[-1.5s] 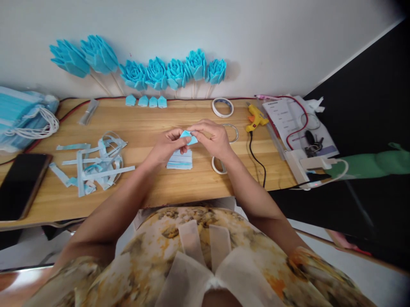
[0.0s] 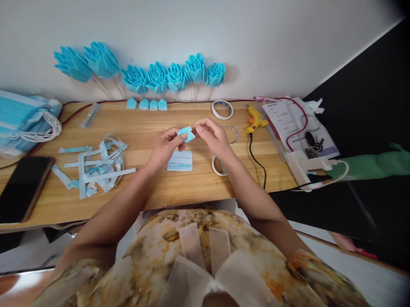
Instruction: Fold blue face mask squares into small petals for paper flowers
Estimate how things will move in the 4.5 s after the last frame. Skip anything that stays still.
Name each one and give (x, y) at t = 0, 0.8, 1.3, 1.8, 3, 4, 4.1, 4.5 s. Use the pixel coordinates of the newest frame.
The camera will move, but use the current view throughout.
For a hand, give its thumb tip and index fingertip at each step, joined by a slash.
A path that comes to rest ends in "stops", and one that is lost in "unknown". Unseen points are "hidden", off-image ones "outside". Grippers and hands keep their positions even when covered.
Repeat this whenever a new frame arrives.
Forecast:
right hand: (196, 127)/(195, 130) (191, 133)/(194, 137) (191, 133)/(192, 126) (192, 133)/(188, 133) (189, 135)/(189, 136) (190, 134)/(193, 137) (190, 134)/(193, 137) (192, 129)/(190, 133)

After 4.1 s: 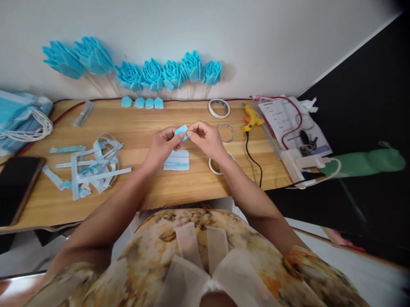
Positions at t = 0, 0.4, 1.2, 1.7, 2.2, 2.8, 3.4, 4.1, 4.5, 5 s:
folded blue mask petal: (182, 132) (185, 133) (185, 132) (183, 133) (184, 132) (185, 134) (183, 133) (182, 130) (183, 131) (212, 174)
thin white tape roll: (224, 133) (224, 133) (224, 133) (224, 133) (224, 133) (226, 134) (215, 127) (229, 128) stops
white-handled scissors: (216, 160) (216, 160) (216, 160) (216, 160) (216, 160) (216, 160) (216, 160) (216, 160) (216, 160) (228, 151)
left hand: (188, 133)/(183, 141) (188, 135)/(183, 141) (186, 129)/(181, 139) (189, 134)/(183, 139) (185, 134)/(181, 139) (185, 135)/(182, 138) (184, 133)/(182, 135) (183, 132)/(181, 135) (183, 133)/(181, 136) (212, 173)/(214, 174)
right hand: (189, 132)/(192, 135) (190, 127)/(189, 132) (189, 132)/(193, 135) (188, 132)/(192, 137) (201, 117)/(202, 124) (232, 143)/(228, 143) (228, 130)/(225, 131) (218, 137)/(213, 137) (216, 136)/(214, 139) (229, 143)/(224, 130)

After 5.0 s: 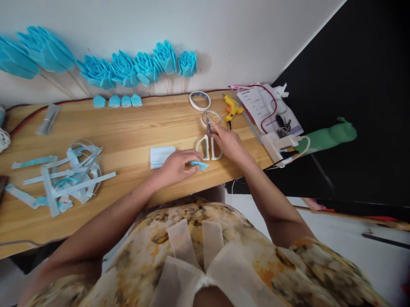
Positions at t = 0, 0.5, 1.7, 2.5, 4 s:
folded blue mask petal: (199, 165) (200, 166) (203, 176) (175, 139) (175, 141)
white-handled scissors: (209, 141) (204, 144) (197, 150) stops
left hand: (198, 165)/(201, 166) (197, 167)/(201, 168) (201, 175)/(202, 178) (180, 140)/(175, 144) (182, 141)/(176, 145)
right hand: (212, 134)/(205, 122) (207, 140)/(201, 123) (197, 144)/(195, 142) (197, 130)/(193, 132) (184, 138)/(177, 138)

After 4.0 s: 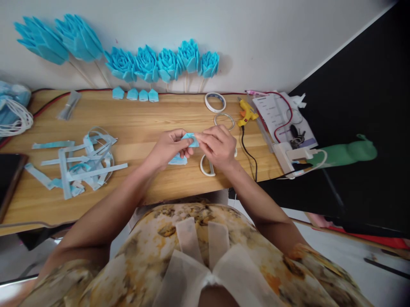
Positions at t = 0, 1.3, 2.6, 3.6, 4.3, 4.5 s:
folded blue mask petal: (190, 140) (189, 134) (185, 127) (185, 127) (189, 133) (189, 133)
left hand: (197, 141)/(190, 144) (186, 133)/(185, 140) (189, 130)/(183, 136) (188, 130)/(183, 137) (191, 135)/(185, 144) (192, 135)/(185, 144)
right hand: (199, 138)/(191, 137) (203, 138)/(189, 129) (205, 122)/(200, 115) (200, 136)/(198, 137) (200, 131)/(192, 130) (198, 133)/(191, 132)

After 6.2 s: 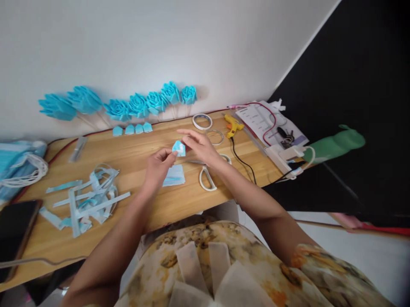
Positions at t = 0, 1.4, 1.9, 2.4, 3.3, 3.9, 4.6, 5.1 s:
folded blue mask petal: (179, 148) (158, 125) (155, 127) stops
blue and white mask square: (174, 175) (174, 175) (174, 175) (174, 175) (169, 174) (173, 171) (180, 151) (159, 158)
left hand: (177, 152)/(174, 159) (175, 171)/(178, 178) (172, 169)/(175, 175) (163, 165)/(166, 168) (160, 162)/(163, 163) (168, 167)/(169, 170) (173, 169)/(174, 174) (162, 159)/(165, 157)
right hand: (181, 138)/(175, 133) (159, 122)/(157, 120) (168, 128)/(161, 126) (199, 180)/(196, 167) (176, 176)/(177, 178) (177, 169)/(178, 173) (187, 153)/(186, 152) (180, 159)/(169, 162)

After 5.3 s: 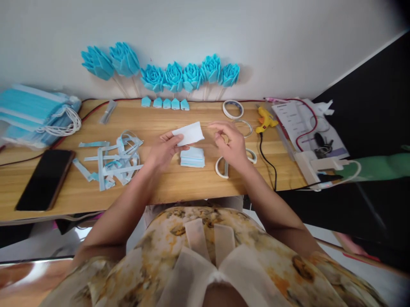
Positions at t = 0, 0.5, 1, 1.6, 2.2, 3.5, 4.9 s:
left hand: (185, 136)/(186, 133) (187, 136)/(188, 132) (191, 138)/(191, 133) (192, 139)/(192, 135) (191, 144)/(191, 129) (193, 139)/(189, 149) (193, 139)/(189, 150)
right hand: (216, 136)/(205, 130) (200, 137)/(198, 137) (201, 139)/(202, 139) (202, 139)/(203, 134) (199, 143)/(198, 123) (199, 146)/(192, 147) (196, 147)/(193, 148)

